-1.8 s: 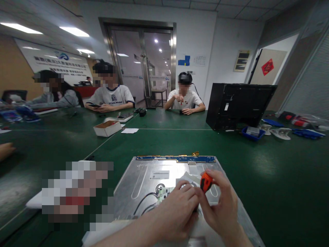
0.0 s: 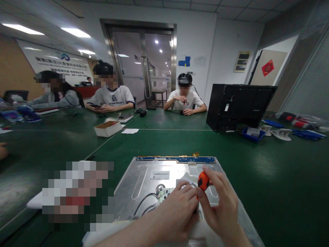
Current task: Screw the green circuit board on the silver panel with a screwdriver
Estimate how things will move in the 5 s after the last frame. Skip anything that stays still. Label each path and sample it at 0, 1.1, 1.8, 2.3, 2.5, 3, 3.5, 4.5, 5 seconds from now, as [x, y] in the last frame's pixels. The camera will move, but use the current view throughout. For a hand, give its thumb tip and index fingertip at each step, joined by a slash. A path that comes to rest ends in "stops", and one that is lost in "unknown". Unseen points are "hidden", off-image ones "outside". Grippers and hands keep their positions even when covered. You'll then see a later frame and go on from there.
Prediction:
right hand: [202, 188]/[202, 169] [205, 191]/[205, 168] [202, 190]/[201, 173] [205, 193]/[204, 169] [205, 193]/[205, 169] [204, 192]/[203, 169] [205, 192]/[204, 170] stops

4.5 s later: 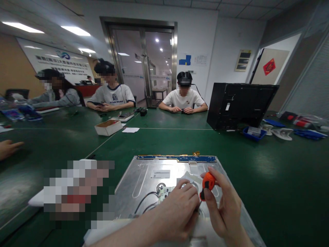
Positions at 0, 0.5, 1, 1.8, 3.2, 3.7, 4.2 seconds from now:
orange and black screwdriver: [207, 185] [206, 184] [206, 185] [205, 185] [232, 181] [220, 207] [228, 187]
silver display panel: [177, 200] [177, 200] [177, 200] [177, 200] [177, 200] [174, 201] [207, 192]
green circuit board: [178, 201] [178, 201] [178, 201] [178, 201] [178, 201] [178, 201] [209, 196]
left hand: [197, 218]/[200, 213] [197, 218]/[199, 214] [196, 221]/[198, 213] [196, 223]/[198, 215] [158, 195]/[165, 184] unknown
right hand: [208, 192]/[209, 171] [208, 192]/[208, 170] [208, 192]/[207, 172] [207, 192]/[206, 173] [228, 186]/[226, 164] [216, 205]/[213, 200] [219, 182]/[222, 187]

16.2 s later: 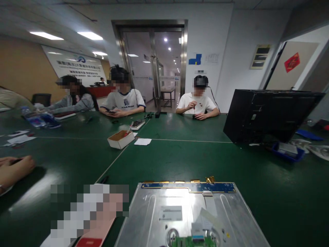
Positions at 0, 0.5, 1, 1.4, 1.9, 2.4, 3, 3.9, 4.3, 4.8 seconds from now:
orange and black screwdriver: hidden hidden outside [235, 230] [241, 232] [235, 236] [201, 217] [238, 212] [233, 246] outside
green circuit board: [194, 242] [194, 242] [194, 242] [194, 242] [194, 242] [194, 242] [194, 242] [194, 242] [194, 242] outside

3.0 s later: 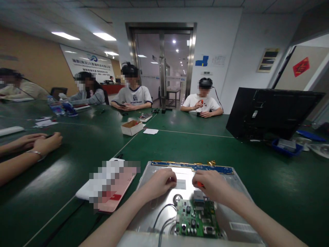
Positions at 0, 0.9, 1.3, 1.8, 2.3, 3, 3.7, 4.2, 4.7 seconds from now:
orange and black screwdriver: [201, 185] [234, 184] [227, 207] [226, 225] [225, 216] [228, 210] [227, 212] stops
left hand: [174, 184]/[175, 186] [174, 185]/[175, 187] [170, 197]/[167, 198] [169, 201]/[168, 202] [169, 200]/[172, 200] [169, 195]/[169, 197] [162, 205]/[162, 202] [168, 197]/[169, 198] [174, 185]/[174, 183]
right hand: [200, 185]/[195, 189] [223, 182]/[220, 183] [225, 210]/[210, 202] [223, 224]/[204, 210] [220, 218]/[210, 214] [219, 209]/[212, 212] [222, 221]/[206, 207] [221, 221]/[206, 209] [224, 222]/[206, 208]

